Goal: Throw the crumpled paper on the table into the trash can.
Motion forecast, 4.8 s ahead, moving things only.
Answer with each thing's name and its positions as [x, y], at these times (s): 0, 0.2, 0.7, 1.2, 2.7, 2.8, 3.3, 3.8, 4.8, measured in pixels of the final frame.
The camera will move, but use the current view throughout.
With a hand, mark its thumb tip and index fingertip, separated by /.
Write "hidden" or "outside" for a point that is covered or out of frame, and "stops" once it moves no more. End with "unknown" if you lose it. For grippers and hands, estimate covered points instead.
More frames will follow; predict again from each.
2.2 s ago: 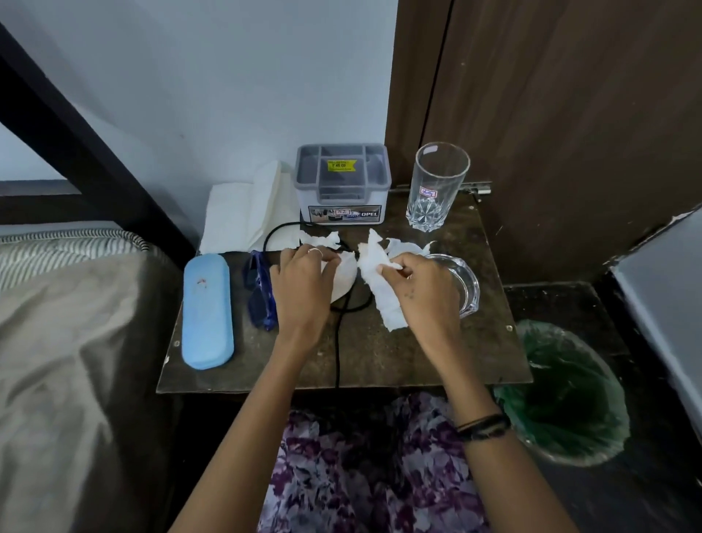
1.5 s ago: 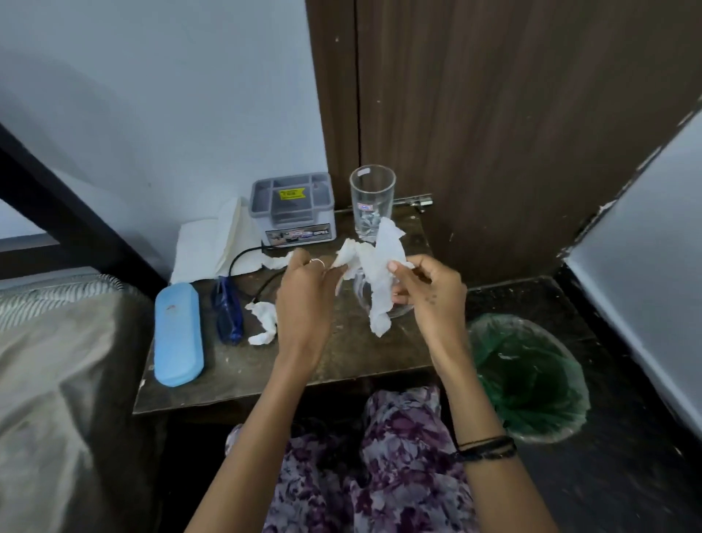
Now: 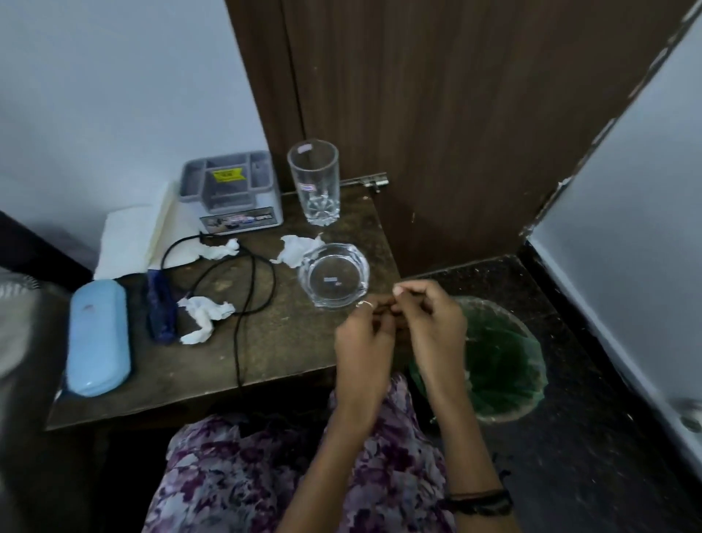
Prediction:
small crumpled white paper: [219, 249] [219, 249] [227, 248] [352, 270] hidden hidden hidden hidden hidden
crumpled white paper piece: [296, 249] [296, 249] [290, 254] [409, 260] [467, 281] stops
twisted crumpled white paper: [204, 316] [204, 316] [204, 316] [204, 316] [204, 316] [204, 316] [195, 314] [379, 288] hidden
left hand: [383, 312]/[399, 294] [277, 289]/[286, 277] [203, 248]/[209, 239] [345, 276]/[345, 274] [381, 298]/[391, 289] [335, 294]/[343, 286] [185, 329]/[189, 312] [361, 305]/[368, 296] [483, 341]/[496, 330]
right hand: [397, 289]/[392, 285] [303, 270]/[299, 270] [287, 241]/[287, 242] [393, 264]/[394, 252] [391, 280]/[383, 274] [342, 280]/[333, 275] [216, 299]/[219, 296] [400, 300]/[398, 292] [496, 335]/[487, 327]

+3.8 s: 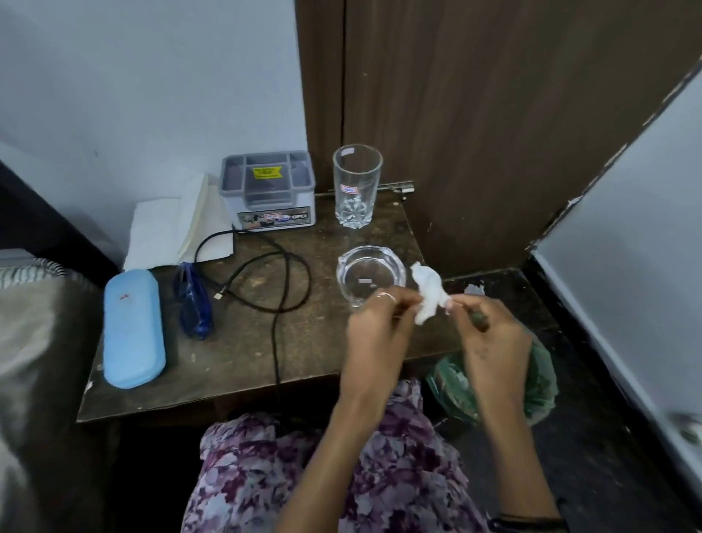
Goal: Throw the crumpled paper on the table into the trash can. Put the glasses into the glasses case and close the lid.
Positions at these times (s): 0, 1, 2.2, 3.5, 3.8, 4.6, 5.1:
light blue glasses case: [133, 327] [133, 327] [133, 327] [133, 327] [135, 312] [269, 279] [290, 296]
left hand: [414, 307]/[422, 298] [515, 349]/[527, 339] [268, 303]/[279, 295] [189, 310]/[190, 293] [160, 331]/[120, 315] [294, 298]/[235, 263] [308, 321]/[245, 276]
right hand: [449, 304]/[446, 296] [525, 344]/[517, 336] [292, 301]/[283, 289] [224, 297]/[216, 290] [205, 309]/[194, 303] [270, 282]/[285, 264] [292, 314]/[292, 269]

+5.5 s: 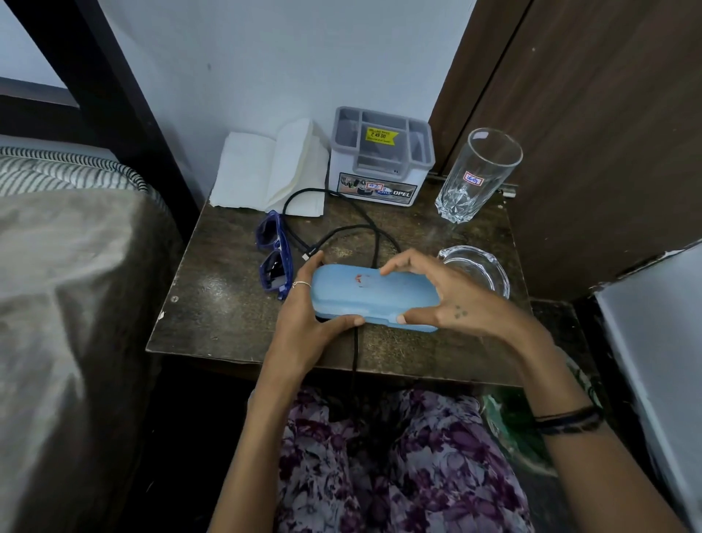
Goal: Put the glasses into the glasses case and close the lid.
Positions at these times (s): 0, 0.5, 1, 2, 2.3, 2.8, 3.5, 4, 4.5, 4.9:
light blue glasses case: [375, 295] [376, 281] [386, 271] [374, 273] [374, 276] [375, 280] [367, 283] [363, 282] [348, 255] [226, 255]
blue sunglasses: [275, 255] [275, 255] [264, 250] [380, 286] [372, 295] [376, 298] hidden hidden hidden hidden
left hand: [362, 317]/[324, 250] [364, 317]/[326, 238] [332, 302]/[330, 306] [358, 320]/[315, 268] [365, 319]/[310, 239] [361, 322]/[328, 244] [360, 306]/[275, 232] [359, 299]/[285, 231] [346, 282]/[301, 247] [247, 270]/[189, 271]
right hand: [393, 316]/[379, 274] [396, 237]/[388, 233] [259, 233]/[284, 240] [407, 279]/[387, 273] [393, 274]/[378, 268] [422, 255]/[416, 241] [406, 293]/[403, 261] [392, 302]/[387, 256] [382, 274]/[379, 232] [302, 266]/[294, 234]

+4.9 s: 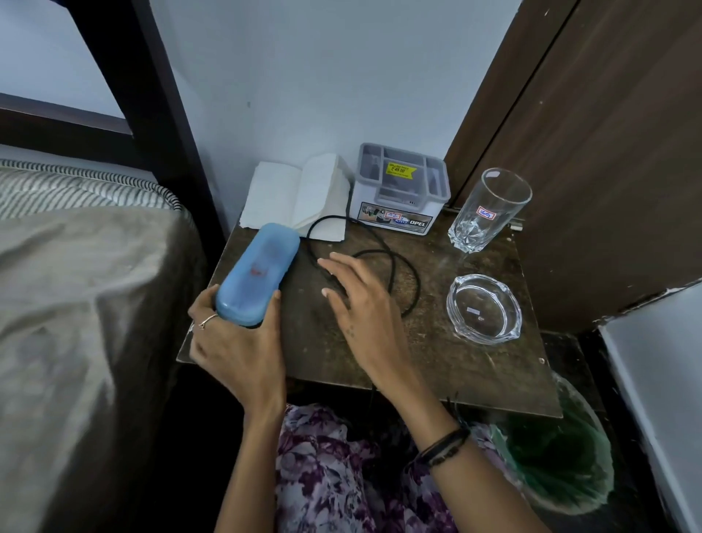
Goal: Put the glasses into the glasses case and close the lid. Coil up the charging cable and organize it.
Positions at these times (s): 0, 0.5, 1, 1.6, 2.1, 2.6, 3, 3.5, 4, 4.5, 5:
black charging cable: [373, 258] [373, 258] [373, 258] [373, 258] [378, 273] [380, 261] [375, 275] [372, 288] [369, 288] [349, 267] [380, 290]
left hand: [277, 288]/[224, 287] [290, 294]/[229, 290] [331, 301]/[326, 292] [388, 362]/[371, 344] [404, 327]/[411, 326] [385, 266]/[408, 271] [379, 233]/[386, 205] [376, 271]/[387, 268] [385, 242]/[427, 251] [369, 259]/[379, 252] [411, 261]/[445, 262]
right hand: [327, 287]/[322, 257] [310, 307]/[288, 272] [374, 328]/[391, 341] [388, 337]/[385, 341] [408, 328]/[394, 312] [428, 250]/[412, 258] [382, 308]/[371, 312] [388, 283]/[391, 280] [403, 234]/[382, 255] [388, 295]/[394, 302] [396, 275]/[379, 276]

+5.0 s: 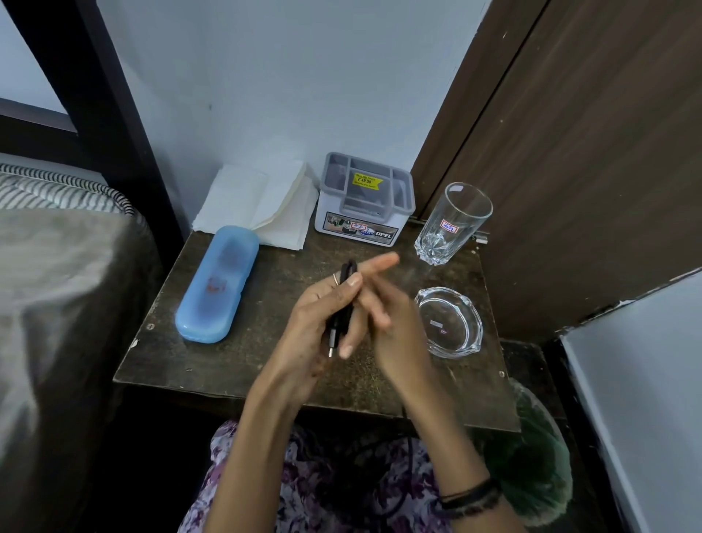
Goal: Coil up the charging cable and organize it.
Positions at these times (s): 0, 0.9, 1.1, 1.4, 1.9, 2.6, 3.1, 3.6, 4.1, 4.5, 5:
black charging cable: [342, 302] [342, 302] [316, 275] [346, 318] [315, 283] [366, 337] [360, 336] [371, 326] [367, 320] [354, 314] [335, 322]
left hand: [366, 275]/[402, 276] [366, 281]/[400, 265] [348, 274]/[347, 224] [358, 282]/[380, 328] [339, 270]/[362, 245] [398, 343]/[400, 369] [384, 313]/[375, 330] [384, 310]/[380, 311] [358, 303]/[357, 305] [336, 306]/[332, 281] [318, 310]/[321, 289]
right hand: [356, 288]/[339, 289] [356, 290]/[335, 298] [337, 333]/[333, 353] [379, 285]/[380, 284] [335, 338]/[321, 349] [370, 294]/[359, 283] [375, 298]/[362, 297] [388, 296]/[376, 294] [378, 318]/[372, 303] [348, 343]/[348, 309] [361, 335]/[347, 322]

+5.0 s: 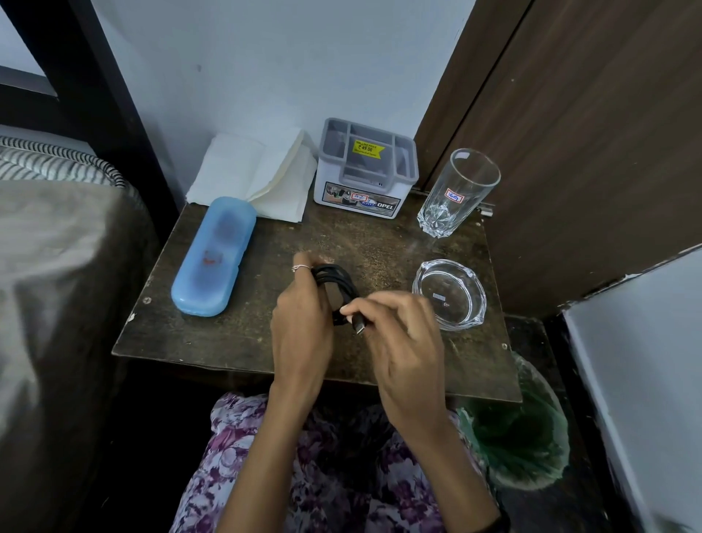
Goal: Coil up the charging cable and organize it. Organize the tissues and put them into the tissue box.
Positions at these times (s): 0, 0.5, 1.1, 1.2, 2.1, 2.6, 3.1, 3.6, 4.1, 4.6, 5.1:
black charging cable: [335, 292] [332, 295] [334, 300] [334, 300] [301, 249] [297, 244] stops
stack of white tissues: [252, 175] [252, 175] [252, 175] [252, 175] [252, 175] [252, 175] [258, 160] [261, 160] [304, 148] [368, 302] [361, 295]
left hand: [318, 282]/[321, 261] [322, 287]/[331, 285] [334, 284]/[344, 275] [334, 283]/[340, 273] [305, 276]/[276, 229] [288, 220]/[294, 190] [243, 194]/[208, 177] [249, 164]/[232, 166] [234, 135]/[258, 123] [360, 295]/[326, 264] [362, 295]/[340, 278]
right hand: [362, 306]/[348, 293] [364, 318]/[359, 304] [363, 306]/[359, 292] [362, 308]/[352, 294] [310, 254]/[317, 253] [330, 188]/[320, 209] [257, 153]/[284, 180] [261, 188]/[290, 160] [305, 189]/[346, 154] [380, 318]/[391, 292] [373, 315]/[358, 304]

